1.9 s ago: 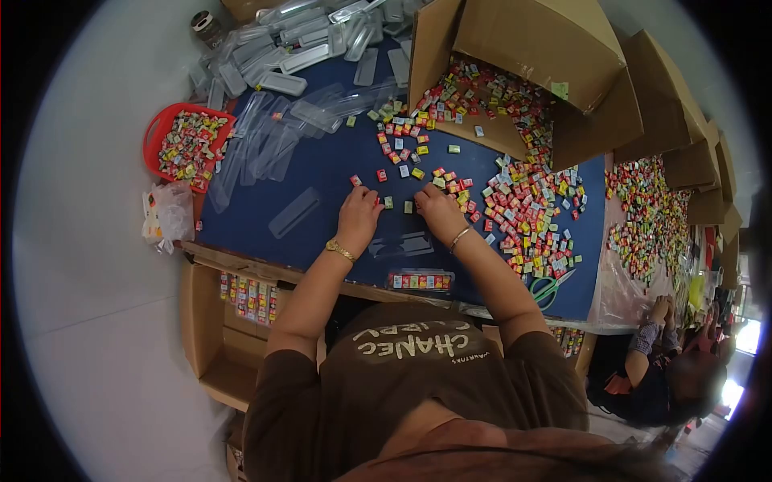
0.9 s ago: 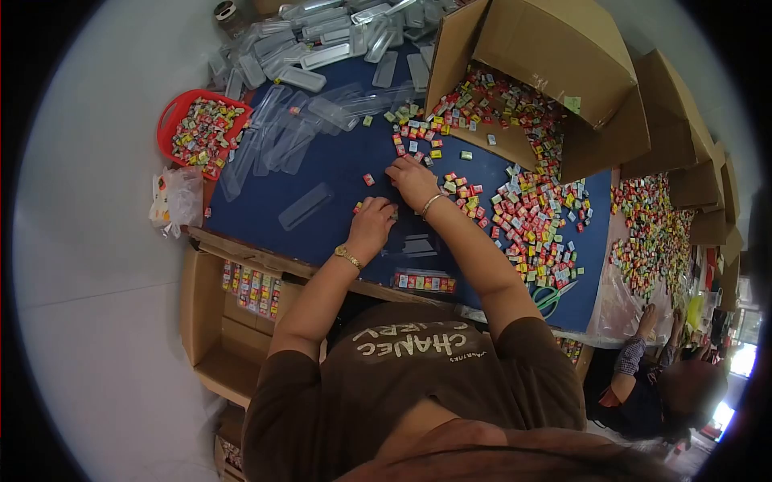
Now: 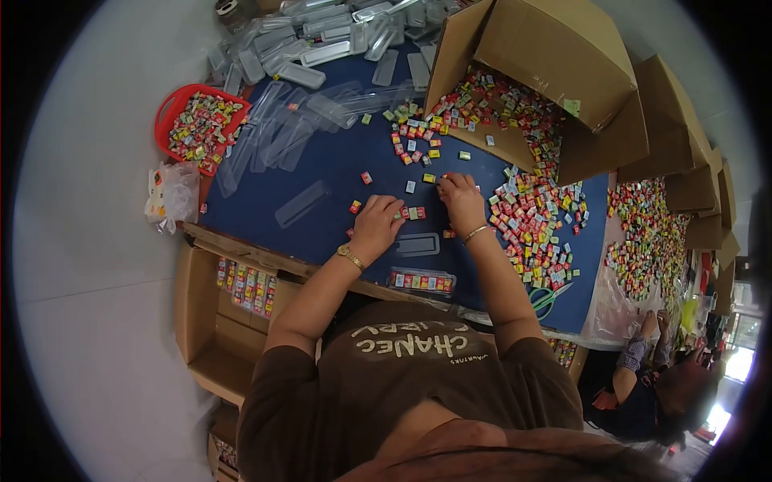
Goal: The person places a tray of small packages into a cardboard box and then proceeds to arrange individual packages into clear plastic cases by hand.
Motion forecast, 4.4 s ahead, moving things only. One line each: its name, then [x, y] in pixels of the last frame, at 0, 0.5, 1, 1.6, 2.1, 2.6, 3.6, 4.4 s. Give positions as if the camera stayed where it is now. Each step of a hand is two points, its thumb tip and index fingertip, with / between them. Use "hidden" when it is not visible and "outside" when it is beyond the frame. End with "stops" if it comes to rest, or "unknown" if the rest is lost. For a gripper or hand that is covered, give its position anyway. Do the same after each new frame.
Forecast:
clear plastic case: [409, 245] [409, 245] [409, 245] [409, 245] [409, 245] [409, 245] [408, 243] [418, 268]
row of small colorful packages: [408, 213] [405, 214] [404, 215] [402, 215] [401, 215] [400, 216] [408, 243] [418, 268]
left hand: [400, 223]/[402, 204] [360, 211]/[358, 196] [377, 222]/[375, 210] [364, 224]/[362, 211] [379, 231]/[375, 213] [387, 227]/[389, 210] [387, 253]/[384, 248] [398, 278]/[404, 256]
right hand: [440, 198]/[438, 187] [455, 190]/[451, 182] [430, 214]/[426, 206] [381, 218]/[372, 209] [429, 219]/[423, 202] [423, 217]/[415, 202] [430, 246]/[433, 241] [445, 280]/[449, 272]

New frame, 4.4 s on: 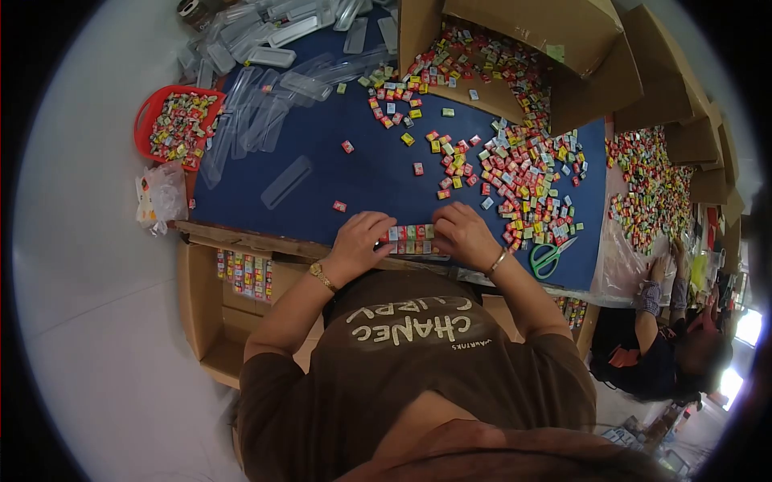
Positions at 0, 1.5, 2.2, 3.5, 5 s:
clear plastic case: [410, 233] [418, 247] stops
row of small colorful packages: [410, 233] [418, 247] stops
row of small colorful packages: hidden hidden [407, 164] [388, 167] [403, 170]
left hand: [390, 245]/[393, 221] [352, 150]/[350, 139] [397, 153]/[395, 137] [387, 176]/[385, 163] [393, 183]/[395, 160]
right hand: [439, 242]/[442, 233] [406, 165]/[403, 152] [417, 149]/[414, 134] [399, 150]/[401, 144] [446, 119]/[444, 109]

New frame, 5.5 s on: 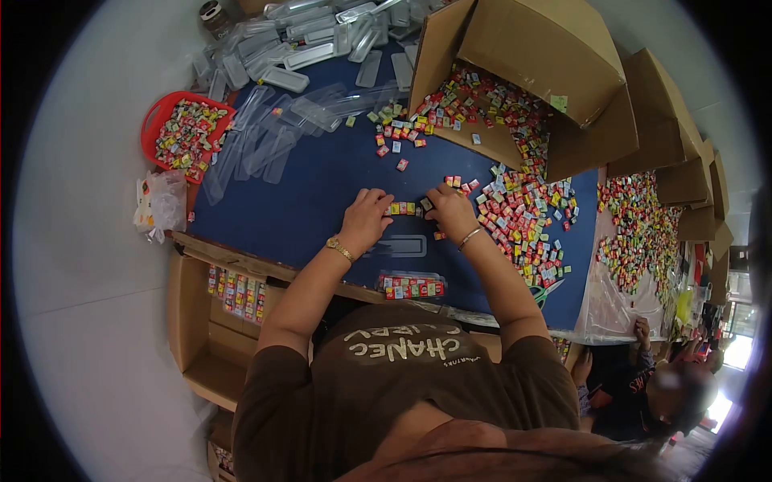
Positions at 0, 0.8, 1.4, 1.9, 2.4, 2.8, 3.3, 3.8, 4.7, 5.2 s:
clear plastic case: [394, 246] [396, 248] [391, 244] [413, 287] stops
clear plastic case: hidden hidden hidden hidden hidden hidden [319, 167] [314, 192] stops
row of small colorful packages: [404, 208] [396, 247] [391, 244] [413, 288] stops
left hand: [388, 219]/[392, 199] [381, 254]/[386, 242] [369, 252]/[370, 233] [391, 300]/[399, 275] [390, 297]/[400, 267] [382, 279]/[381, 247] [306, 191]/[305, 181] [400, 239]/[406, 221] [425, 222]/[422, 213] [431, 211]/[433, 197]
right hand: [430, 216]/[429, 197] [415, 254]/[406, 241] [416, 252]/[419, 239] [444, 297]/[439, 282] [427, 302]/[424, 271] [431, 297]/[429, 265] [452, 247]/[455, 230] [447, 213]/[449, 199] [447, 214]/[447, 203] [438, 191]/[442, 180]

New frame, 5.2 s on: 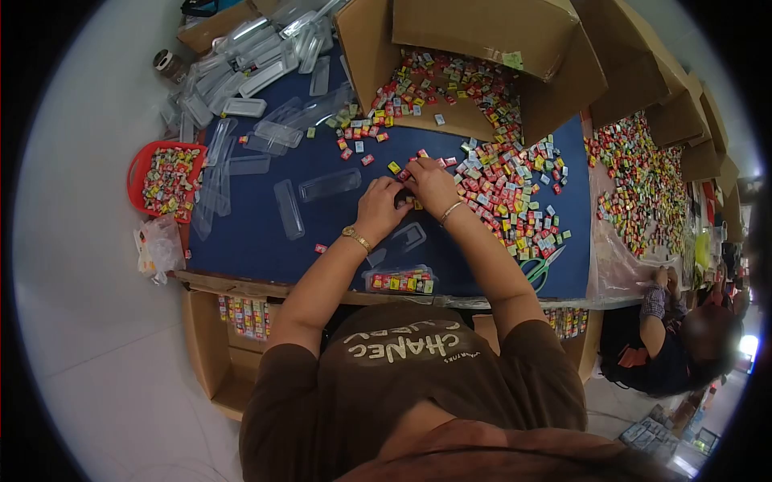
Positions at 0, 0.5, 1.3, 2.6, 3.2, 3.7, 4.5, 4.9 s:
row of red and yellow packages: hidden hidden hidden [388, 205] [399, 204] [404, 205] [419, 205] [418, 207]
left hand: [405, 203]/[404, 188] [388, 191]/[390, 181] [382, 210]/[383, 199] [384, 213]/[385, 200] [385, 215]/[385, 198] [394, 216]/[395, 194] [411, 216]/[413, 201] [401, 222]/[405, 202]
right hand: [408, 181]/[409, 170] [410, 186]/[410, 176] [398, 209]/[392, 198] [393, 212]/[397, 200] [436, 182]/[446, 172] [423, 207]/[421, 193] [434, 209]/[436, 195] [442, 215]/[442, 197]

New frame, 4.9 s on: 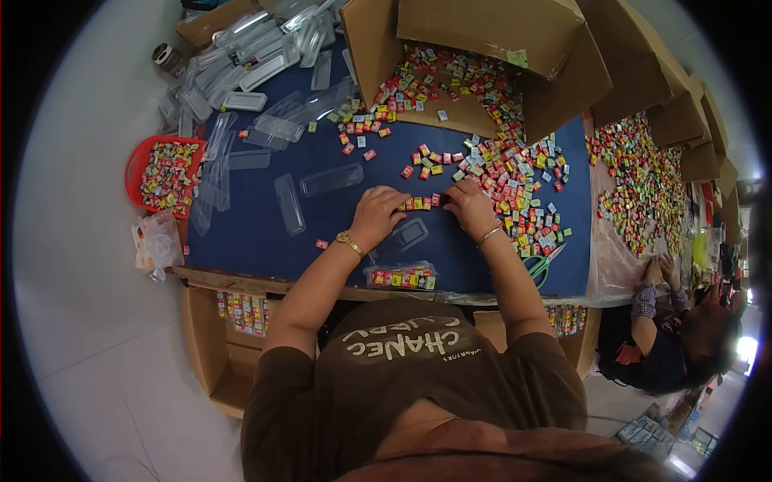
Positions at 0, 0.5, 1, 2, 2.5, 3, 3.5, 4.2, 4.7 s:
clear plastic case: [398, 239] [398, 239] [398, 239] [390, 227] [394, 223] [401, 278] stops
clear plastic case: [332, 180] [332, 180] [332, 180] [332, 180] [332, 180] [332, 180] [332, 180] [365, 208] [372, 230]
row of red and yellow packages: [420, 202] [402, 204] [392, 242] [390, 227] [394, 223] [402, 280] stops
left hand: [403, 218]/[407, 197] [385, 218]/[387, 192] [381, 251]/[381, 237] [378, 236]/[377, 222] [380, 240]/[380, 217] [381, 296]/[388, 269] [387, 293]/[388, 261] [366, 225]/[361, 221] [360, 126]/[343, 104]
right hand: [444, 212]/[444, 194] [426, 213]/[418, 191] [417, 237]/[405, 225] [412, 232]/[402, 214] [421, 229]/[409, 206] [426, 297]/[415, 266] [422, 288]/[407, 258] [408, 157]/[408, 141] [383, 122]/[389, 97]

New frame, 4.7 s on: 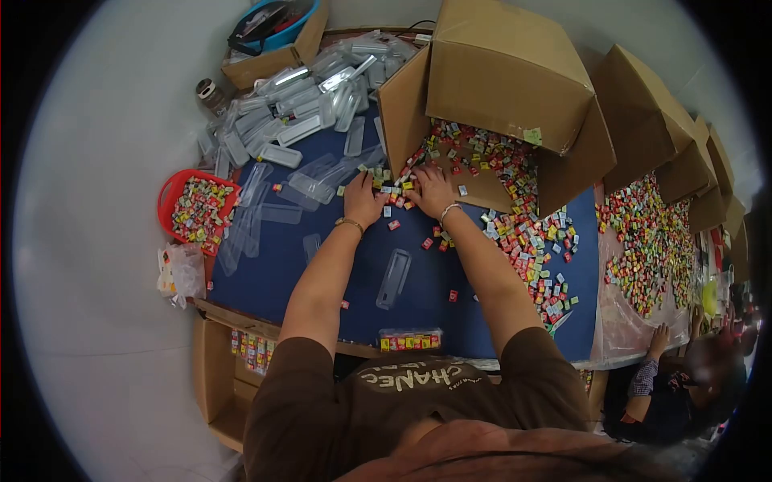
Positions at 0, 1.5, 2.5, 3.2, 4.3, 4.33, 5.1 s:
short row of small packages: hidden hidden hidden [389, 292] [396, 276] stops
left hand: [387, 195]/[372, 172] [389, 296]/[389, 278] [385, 288]/[384, 281] [383, 298]/[381, 285] [394, 284]/[392, 271] [394, 283]/[392, 271] [379, 283]/[379, 266]
right hand: [408, 193]/[415, 169] [306, 235]/[301, 230] [440, 261]/[440, 257] [406, 295]/[407, 276] [408, 279]/[407, 271] [407, 280]/[407, 271] [421, 270]/[417, 263]

